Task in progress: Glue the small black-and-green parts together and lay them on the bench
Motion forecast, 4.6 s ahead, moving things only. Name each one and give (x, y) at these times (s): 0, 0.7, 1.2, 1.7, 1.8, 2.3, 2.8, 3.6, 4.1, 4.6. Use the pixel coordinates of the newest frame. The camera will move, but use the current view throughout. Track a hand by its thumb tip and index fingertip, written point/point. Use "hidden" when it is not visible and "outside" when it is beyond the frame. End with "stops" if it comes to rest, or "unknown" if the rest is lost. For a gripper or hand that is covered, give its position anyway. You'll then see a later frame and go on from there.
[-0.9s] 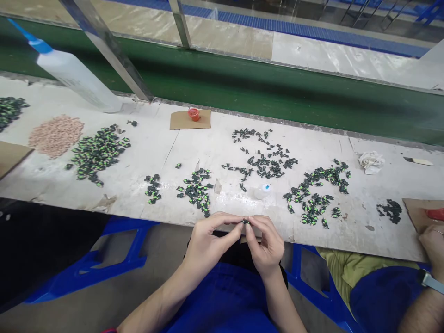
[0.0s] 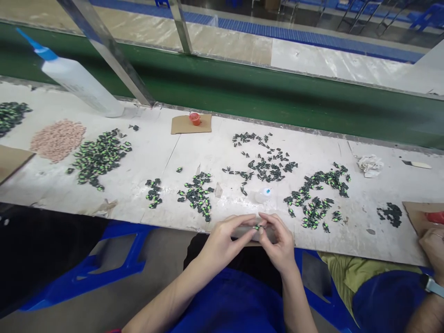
small clear glue bottle with blue tip: (262, 195) (266, 196) (263, 211) (258, 208) (258, 207) (258, 208) (259, 208) (266, 201) (262, 200) (262, 200)
tiny black part: hidden hidden hidden hidden hidden hidden hidden (245, 183) (244, 217) (243, 218)
left hand: (253, 230)/(258, 219) (229, 203)/(233, 205) (230, 209)/(233, 207) (232, 209)/(234, 208) (232, 209)/(234, 208) (231, 209)/(234, 208) (231, 209)/(234, 209) (242, 191)/(245, 195) (239, 220)/(243, 220) (230, 212)/(234, 209)
right hand: (261, 227)/(258, 215) (259, 201)/(266, 195) (261, 209)/(260, 210) (256, 204)/(254, 210) (256, 203)/(255, 211) (256, 204)/(254, 211) (258, 204)/(256, 212) (258, 205)/(275, 193) (243, 220)/(243, 222) (245, 219)/(245, 211)

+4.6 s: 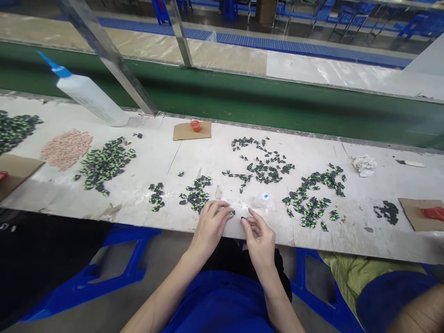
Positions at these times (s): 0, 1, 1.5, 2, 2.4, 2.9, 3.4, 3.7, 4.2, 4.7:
small clear glue bottle with blue tip: (259, 200) (259, 200) (259, 200) (259, 200) (259, 200) (267, 214) (256, 213) (254, 213) (254, 213) (266, 210)
small black-and-green part: (232, 213) (243, 221) (246, 225) (261, 223) hidden hidden hidden hidden hidden hidden
tiny black part: (242, 218) (245, 220) (247, 224) (263, 222) hidden hidden hidden hidden hidden hidden
left hand: (230, 213)/(234, 210) (241, 224)/(245, 221) (246, 227)/(247, 225) (249, 226)/(253, 213) (209, 208)/(207, 209) (228, 215)/(233, 210) stops
right hand: (244, 219)/(244, 211) (247, 226)/(244, 222) (249, 229)/(251, 212) (265, 225)/(263, 219) (263, 207)/(272, 194) (261, 217)/(265, 211) (254, 209)/(255, 218) (253, 209)/(255, 219) (253, 209)/(255, 220) (266, 208)/(265, 211)

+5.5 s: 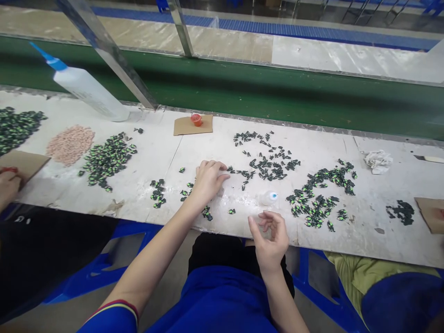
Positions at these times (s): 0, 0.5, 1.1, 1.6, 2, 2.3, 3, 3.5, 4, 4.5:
small clear glue bottle with blue tip: (267, 198) (267, 198) (267, 198) (267, 198) (267, 198) (267, 198) (267, 198) (267, 198) (274, 201) (278, 212)
small black-and-green part: (232, 211) (232, 211) (235, 213) (237, 218) (240, 220) (243, 223) (246, 228) hidden hidden hidden
tiny black part: (230, 169) (242, 203) (238, 212) (240, 217) (242, 220) (245, 223) (248, 227) hidden hidden hidden
left hand: (225, 173)/(227, 171) (235, 198)/(239, 202) (230, 213)/(235, 212) (235, 219)/(237, 217) (236, 224)/(239, 221) (239, 225)/(243, 222) (235, 223)/(247, 227) (218, 217)/(220, 213) (207, 215)/(213, 212) (230, 216)/(235, 215)
right hand: (252, 219)/(263, 215) (241, 209)/(242, 202) (239, 214)/(234, 214) (242, 220)/(240, 218) (244, 226)/(239, 223) (246, 227)/(242, 219) (245, 228)/(250, 222) (289, 211)/(291, 206) (263, 203)/(273, 198) (271, 212)/(273, 206)

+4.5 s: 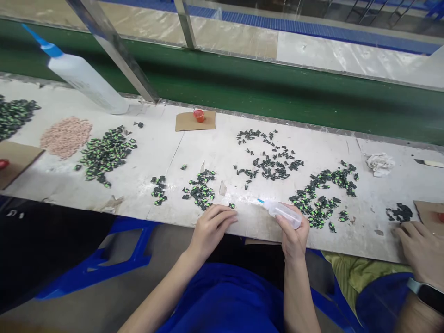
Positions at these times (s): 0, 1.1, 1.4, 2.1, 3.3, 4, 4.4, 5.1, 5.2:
small clear glue bottle with blue tip: (283, 213) (260, 212) (259, 213) (260, 214) (276, 202) stops
small black-and-green part: hidden (233, 214) (233, 215) (233, 214) hidden (239, 212) (241, 215) (248, 225) (250, 223)
tiny black part: hidden hidden hidden hidden (253, 208) (243, 210) (244, 215) (250, 224) (252, 222)
left hand: (233, 215)/(238, 214) (230, 216)/(231, 208) (230, 215)/(231, 208) (231, 216)/(231, 209) (250, 204)/(252, 209) (235, 211)/(240, 211) (239, 217)/(243, 214) (246, 226)/(249, 224) (248, 227)/(251, 224)
right hand: (275, 213)/(276, 206) (257, 209)/(258, 218) (256, 209)/(256, 218) (257, 208)/(257, 218) (257, 221)/(266, 215) (245, 214)/(241, 212) (245, 218)/(242, 218) (248, 228)/(249, 223) (249, 226)/(253, 222)

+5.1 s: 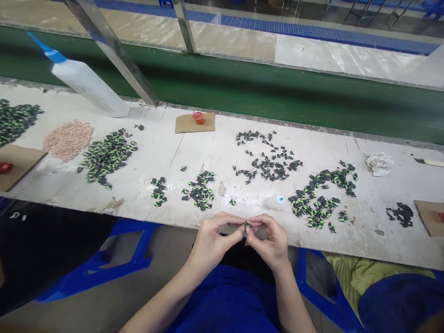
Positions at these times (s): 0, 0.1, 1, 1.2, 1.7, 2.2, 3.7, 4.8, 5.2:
small clear glue bottle with blue tip: (274, 202) (274, 202) (274, 202) (274, 202) (280, 208) (266, 208) (258, 207) (271, 191) (266, 190)
small black-and-green part: (246, 225) (248, 223) (264, 227) hidden hidden hidden hidden hidden hidden
tiny black part: (248, 224) (250, 222) (267, 227) hidden hidden hidden hidden hidden hidden
left hand: (245, 226)/(247, 225) (247, 227)/(250, 225) (246, 219)/(259, 215) (229, 204)/(243, 202) (231, 205)/(230, 210) (229, 206)/(231, 201) (230, 206)/(231, 205) (235, 165)/(233, 165) (244, 199)/(249, 202)
right hand: (247, 228)/(248, 223) (248, 227)/(252, 222) (267, 228)/(268, 225) (304, 216)/(308, 209) (269, 212)/(279, 208) (265, 207)/(264, 206) (257, 205)/(259, 215) (263, 196)/(279, 191) (252, 215)/(255, 207)

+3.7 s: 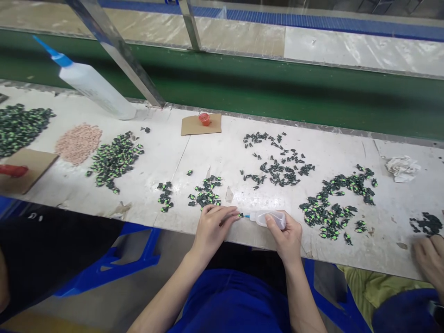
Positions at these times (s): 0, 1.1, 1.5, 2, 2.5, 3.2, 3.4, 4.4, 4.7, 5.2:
small clear glue bottle with blue tip: (268, 218) (281, 200) (276, 199) (276, 199) (276, 199) (276, 199) (276, 199) (275, 201) (277, 216) (268, 216)
small black-and-green part: (240, 215) (240, 217) (239, 218) (239, 218) (242, 223) (254, 237) (257, 238) hidden hidden hidden
tiny black part: hidden hidden (258, 213) (252, 219) (246, 222) (257, 236) (259, 238) hidden hidden hidden
left hand: (238, 214)/(238, 213) (242, 170)/(240, 170) (253, 209)/(258, 212) (238, 218)/(242, 212) (238, 224)/(244, 223) (251, 240)/(259, 237) (255, 242)/(262, 242) (222, 208)/(226, 211) (235, 216)/(242, 213) (234, 215)/(237, 214)
right hand: (266, 215)/(268, 226) (272, 205)/(290, 199) (261, 227)/(264, 218) (255, 221)/(251, 218) (248, 226)/(244, 224) (259, 240)/(258, 238) (260, 242)/(262, 242) (270, 209)/(279, 200) (272, 223)/(278, 215) (266, 213)/(267, 220)

